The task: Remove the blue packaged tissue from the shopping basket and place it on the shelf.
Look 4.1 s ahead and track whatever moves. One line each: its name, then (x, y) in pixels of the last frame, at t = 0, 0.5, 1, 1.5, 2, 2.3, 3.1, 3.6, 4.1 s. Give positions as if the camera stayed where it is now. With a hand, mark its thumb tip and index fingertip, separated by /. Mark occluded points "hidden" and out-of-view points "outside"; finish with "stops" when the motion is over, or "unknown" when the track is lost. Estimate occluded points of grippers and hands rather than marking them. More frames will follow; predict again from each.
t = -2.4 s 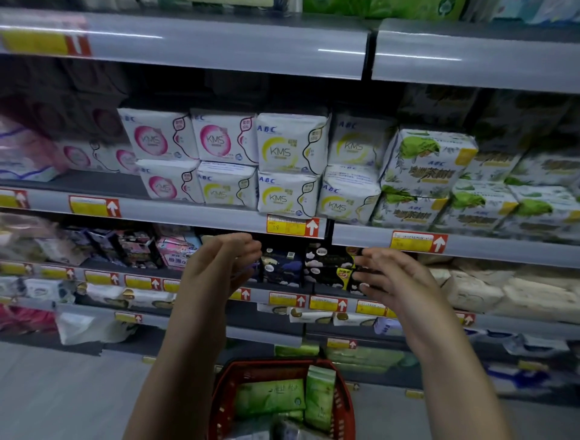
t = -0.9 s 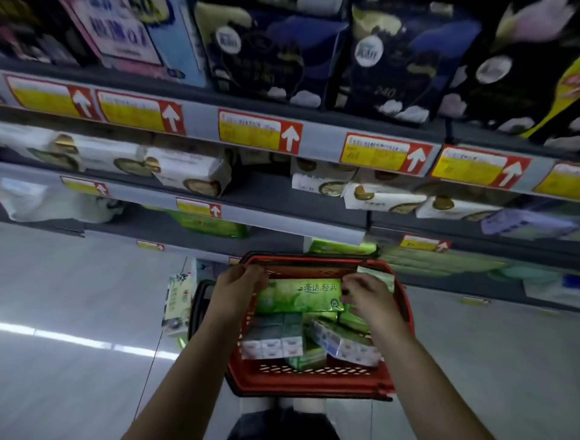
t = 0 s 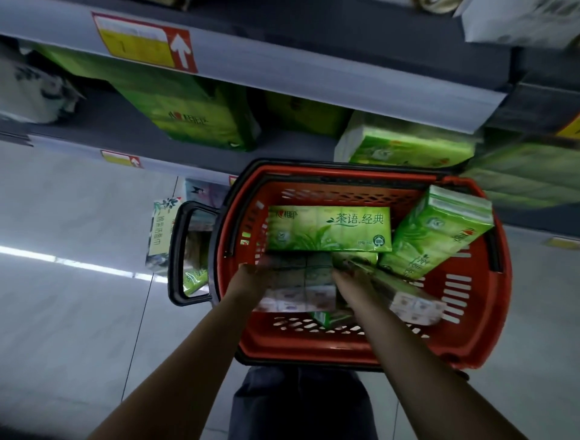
blue cartoon tissue multipack: (295, 282) (298, 285) (312, 276) (341, 256) (451, 169) hidden hidden hidden hidden
left hand: (277, 270)/(269, 273) (275, 267)/(267, 272) (271, 264)/(269, 275) (285, 257)/(285, 266) (292, 173)/(299, 202) unknown
right hand: (331, 270)/(337, 272) (330, 273)/(340, 280) (348, 258)/(351, 269) (402, 250)/(403, 248) outside/(559, 183) unknown

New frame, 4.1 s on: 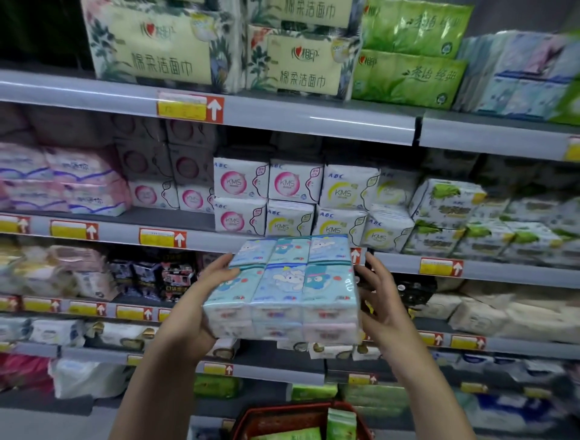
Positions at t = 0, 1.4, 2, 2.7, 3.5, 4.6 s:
blue cartoon tissue multipack: (285, 288) (433, 258) outside outside outside outside
left hand: (238, 274)/(238, 251) (381, 264)/(354, 238) (550, 269)/(507, 241) (556, 191)/(542, 171) outside (562, 39)/(560, 35)
right hand: (344, 304)/(362, 253) (516, 276)/(457, 256) outside outside outside outside

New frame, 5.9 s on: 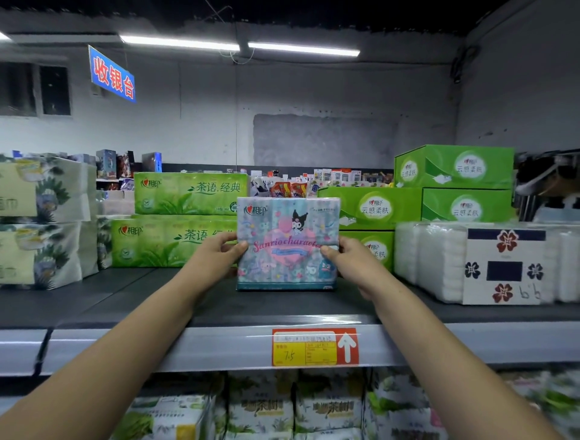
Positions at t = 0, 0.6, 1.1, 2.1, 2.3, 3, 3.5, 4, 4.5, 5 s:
left hand: (247, 241)/(254, 237) (252, 244)/(240, 225) (249, 238)/(233, 222) (176, 249)/(193, 248) (158, 279)/(180, 277) (14, 434)/(65, 417) outside outside outside outside
right hand: (321, 245)/(314, 241) (319, 233)/(344, 211) (319, 232)/(341, 213) (358, 250)/(341, 249) (348, 269)/(328, 272) (258, 385)/(231, 393) outside outside outside outside

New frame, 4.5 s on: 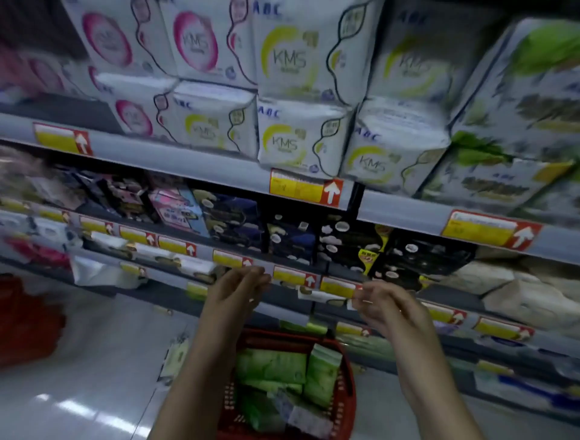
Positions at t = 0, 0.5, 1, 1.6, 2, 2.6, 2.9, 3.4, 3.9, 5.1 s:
blue cartoon tissue multipack: (304, 415) (304, 415) (304, 415) (290, 408) (285, 407) (284, 404) (307, 395) (287, 388) (280, 374) (303, 319)
left hand: (258, 269)/(269, 269) (249, 332)/(254, 334) (263, 373)/(269, 373) (267, 406)/(272, 405) (272, 406)/(276, 405) (271, 413)/(276, 414) (270, 416)/(272, 417) (260, 393)/(266, 398) (253, 381)/(262, 385) (263, 322)/(274, 328)
right hand: (375, 288)/(357, 289) (343, 344)/(333, 345) (316, 383)/(312, 381) (293, 420)/(304, 403) (286, 431)/(290, 395) (290, 425)/(295, 398) (309, 404)/(320, 389) (303, 401)/(307, 388) (300, 388)/(298, 377) (338, 344)/(333, 323)

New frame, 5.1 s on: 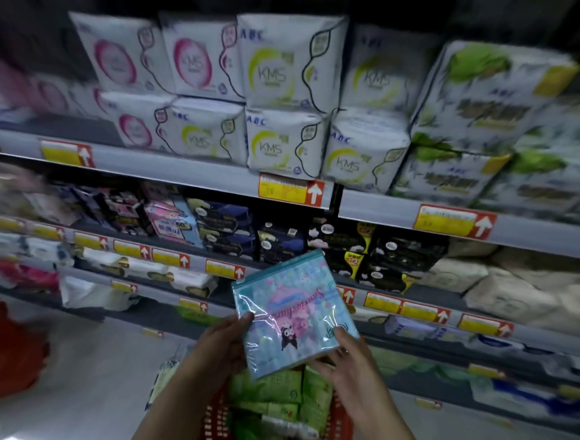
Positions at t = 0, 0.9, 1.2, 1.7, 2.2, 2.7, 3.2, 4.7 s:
blue cartoon tissue multipack: (294, 313) (305, 253) (328, 232) (401, 211) (388, 252) (384, 253) (406, 123) hidden
left hand: (255, 318)/(266, 325) (235, 246)/(254, 262) (241, 222)/(256, 229) (311, 235)/(292, 211) (287, 221)/(272, 176) (278, 203)/(293, 191) (281, 138)/(300, 129) unknown
right hand: (326, 332)/(323, 319) (384, 312)/(346, 267) (434, 309)/(377, 247) (535, 256)/(501, 231) (499, 118)/(453, 134) (481, 95)/(433, 123) outside/(466, 165) unknown

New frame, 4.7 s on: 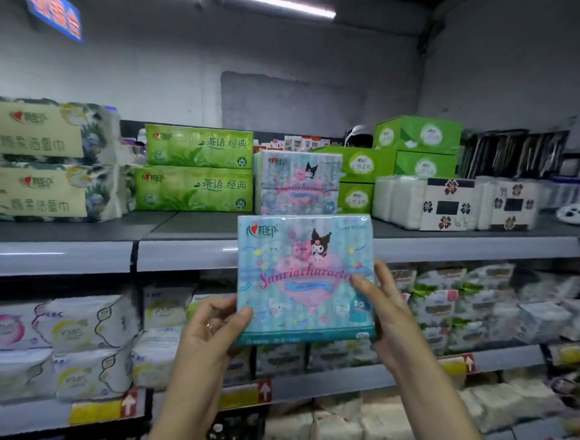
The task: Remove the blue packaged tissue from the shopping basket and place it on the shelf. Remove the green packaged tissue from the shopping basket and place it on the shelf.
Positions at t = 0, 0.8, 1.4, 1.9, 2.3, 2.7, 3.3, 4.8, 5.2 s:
blue cartoon tissue multipack: (306, 279) (308, 175) (300, 195) (300, 196) (299, 194) (301, 193) (303, 201) (303, 201) hidden
left hand: (259, 311)/(247, 311) (281, 189)/(279, 190) (272, 206)/(267, 204) (271, 209)/(265, 208) (270, 208)/(264, 209) (274, 200)/(261, 183) (246, 203)/(256, 202) outside outside
right hand: (352, 286)/(347, 262) (349, 176)/(345, 167) (335, 193)/(333, 182) (335, 194)/(335, 181) (333, 193)/(337, 178) (340, 188)/(355, 169) (362, 201)/(358, 195) (185, 375)/(174, 373) (191, 433)/(177, 437)

